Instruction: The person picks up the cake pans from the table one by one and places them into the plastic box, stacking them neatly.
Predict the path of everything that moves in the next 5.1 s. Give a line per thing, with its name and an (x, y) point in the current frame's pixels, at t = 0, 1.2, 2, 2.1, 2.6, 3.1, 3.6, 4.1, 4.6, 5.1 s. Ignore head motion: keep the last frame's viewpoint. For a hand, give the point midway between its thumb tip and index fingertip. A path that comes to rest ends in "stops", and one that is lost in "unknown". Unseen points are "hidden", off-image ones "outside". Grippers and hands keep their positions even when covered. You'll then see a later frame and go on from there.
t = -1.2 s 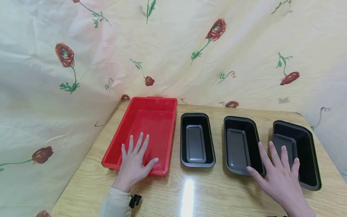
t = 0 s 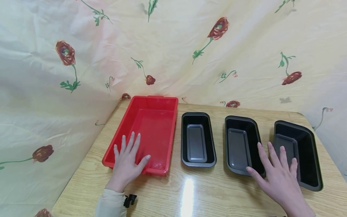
left hand: (151, 146) (124, 147) (117, 147) stops
right hand: (259, 156) (256, 156) (247, 152) (245, 152) (237, 150) (228, 148) (222, 148) (220, 147) (219, 150) (219, 152)

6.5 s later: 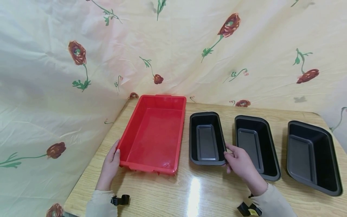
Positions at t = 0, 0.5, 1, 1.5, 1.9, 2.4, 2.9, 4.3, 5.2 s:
small dark loaf pan: (207, 139) (209, 139) (212, 135) (211, 131) (208, 130) (205, 128) (200, 128) (188, 126) (177, 125)
right hand: (231, 148) (233, 148) (237, 146) (237, 142) (235, 140) (231, 139) (227, 138) (212, 135) (201, 134)

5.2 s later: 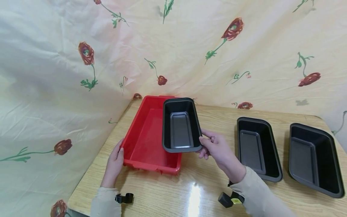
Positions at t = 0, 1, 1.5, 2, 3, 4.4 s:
small dark loaf pan: (181, 125) (170, 127) (166, 126) (163, 128) (162, 132) (160, 133)
right hand: (205, 134) (191, 135) (186, 133) (182, 135) (177, 137) (178, 143)

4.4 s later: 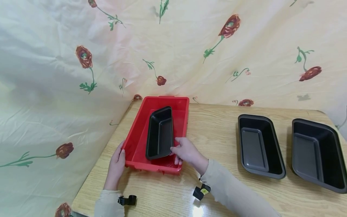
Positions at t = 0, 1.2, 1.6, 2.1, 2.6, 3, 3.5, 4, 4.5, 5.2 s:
right hand: (178, 143) (187, 145) (195, 147) (208, 147) (220, 150) (228, 153) (240, 154) (253, 155) (269, 155) (291, 158)

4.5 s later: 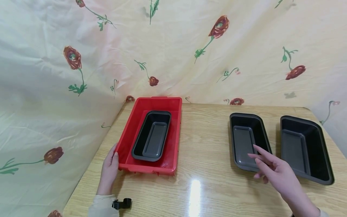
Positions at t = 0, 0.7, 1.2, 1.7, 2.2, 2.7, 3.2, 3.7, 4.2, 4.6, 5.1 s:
medium dark loaf pan: (251, 142) (251, 142) (251, 142) (251, 142) (251, 142) (252, 143) (252, 143) (251, 142) (248, 141) (246, 141) (244, 141)
right hand: (260, 151) (280, 153) (288, 156) (284, 159) (279, 159) (277, 160) (279, 160) (278, 161) (275, 160) stops

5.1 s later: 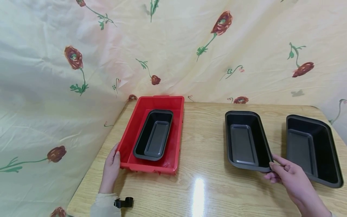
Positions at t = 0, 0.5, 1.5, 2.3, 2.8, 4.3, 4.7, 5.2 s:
medium dark loaf pan: (247, 141) (245, 140) (236, 135) (231, 133) (224, 132) (202, 130) (197, 128) (192, 127)
right hand: (277, 160) (274, 158) (267, 153) (258, 149) (252, 149) (229, 143) (223, 141) (218, 140)

